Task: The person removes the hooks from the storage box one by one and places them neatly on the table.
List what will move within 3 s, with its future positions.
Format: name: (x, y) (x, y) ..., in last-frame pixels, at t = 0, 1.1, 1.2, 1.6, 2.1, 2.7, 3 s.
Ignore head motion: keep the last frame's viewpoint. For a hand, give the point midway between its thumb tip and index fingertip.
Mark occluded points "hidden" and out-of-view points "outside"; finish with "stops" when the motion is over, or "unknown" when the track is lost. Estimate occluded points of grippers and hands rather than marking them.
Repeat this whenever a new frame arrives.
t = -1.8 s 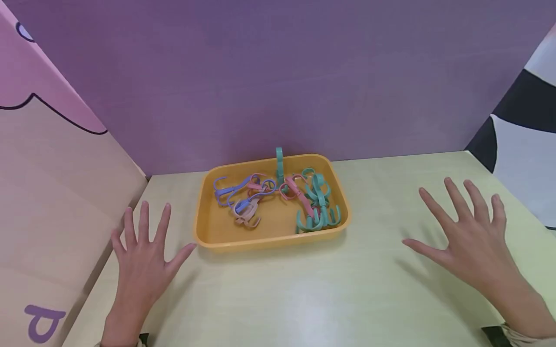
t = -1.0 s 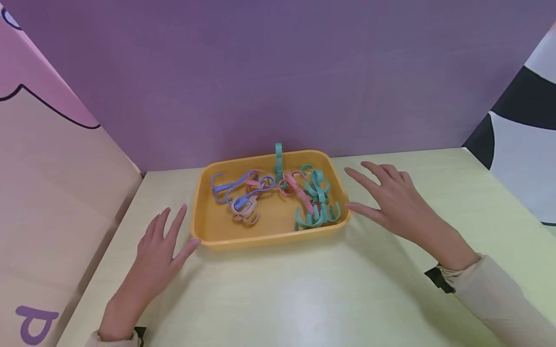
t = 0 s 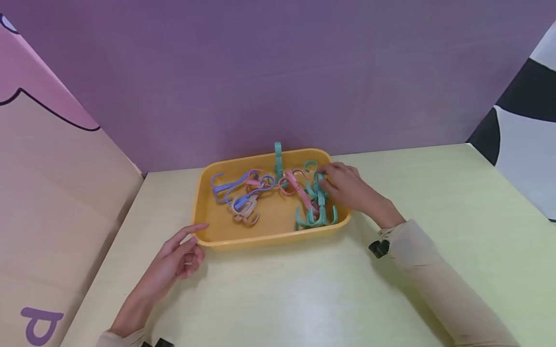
green plastic hook: (321, 199) (330, 174) (330, 169) (328, 190) (327, 194) (318, 187) (322, 186)
right hand: (327, 177) (335, 144) (339, 141) (325, 164) (324, 171) (323, 171) (326, 168)

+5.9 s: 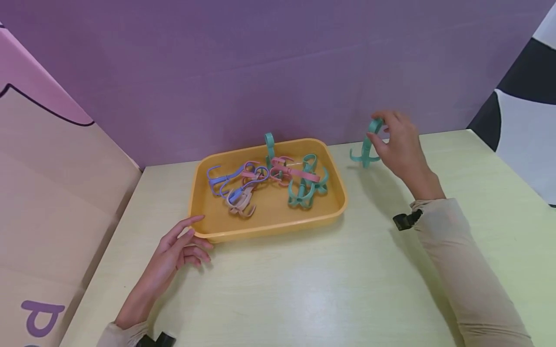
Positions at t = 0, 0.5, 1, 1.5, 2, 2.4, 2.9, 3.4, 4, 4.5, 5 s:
green plastic hook: (308, 178) (308, 178) (308, 178) (308, 178) (308, 178) (310, 177) (313, 187) (318, 198) (318, 198) (316, 198) (314, 195)
right hand: (377, 129) (375, 137) (371, 131) (345, 145) (327, 171) (330, 179) (327, 184) (330, 176) (332, 190) (330, 183) (324, 173)

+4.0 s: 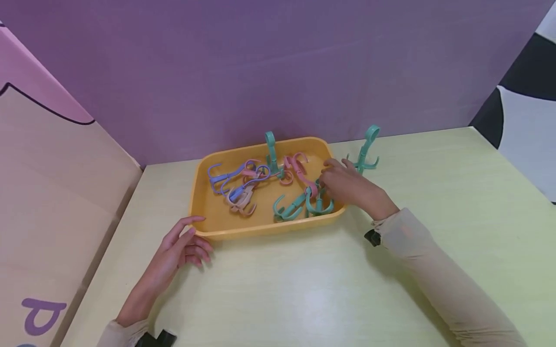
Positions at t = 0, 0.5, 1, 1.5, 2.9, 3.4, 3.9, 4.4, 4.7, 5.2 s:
green plastic hook: (320, 197) (318, 196) (316, 193) (313, 195) (334, 166) (379, 138) (400, 130) (405, 135) (399, 140) (390, 143)
right hand: (333, 188) (331, 181) (325, 171) (317, 177) (346, 145) (396, 114) (419, 102) (420, 108) (413, 118) (401, 122)

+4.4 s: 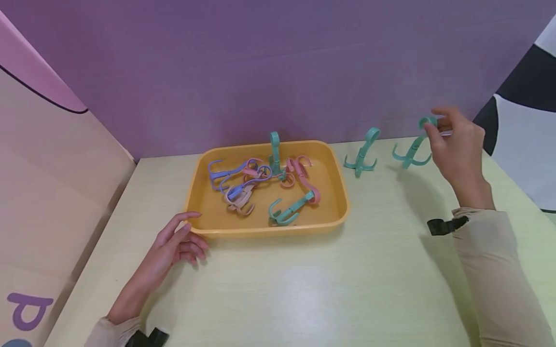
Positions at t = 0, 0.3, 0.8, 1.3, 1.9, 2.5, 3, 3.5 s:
green plastic hook: (415, 146) (409, 151) (399, 152) stops
right hand: (433, 119) (424, 128) (411, 132) (392, 130) (354, 148) (321, 180) (319, 197) (319, 194)

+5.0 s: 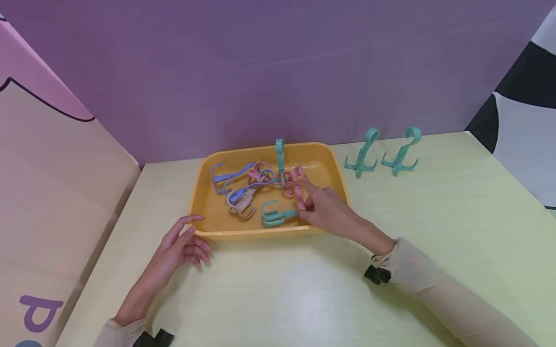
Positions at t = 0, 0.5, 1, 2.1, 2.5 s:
pink plastic hook: (299, 190) (301, 184) (301, 173) (298, 172) (303, 148)
right hand: (306, 195) (316, 180) (323, 171) (322, 183) (332, 160)

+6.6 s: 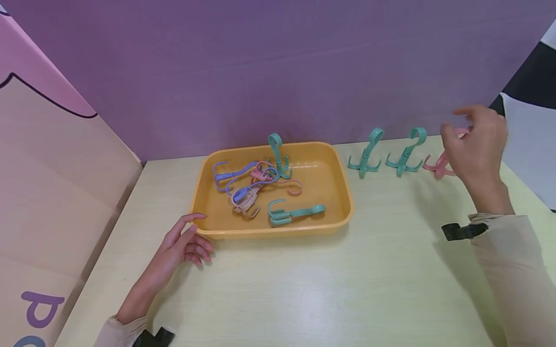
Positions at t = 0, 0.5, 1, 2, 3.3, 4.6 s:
green plastic hook: (296, 213) (296, 213) (296, 213) (297, 216) (294, 210) (341, 176)
right hand: (455, 118) (422, 129) (333, 165) (329, 210) (312, 198) (359, 156)

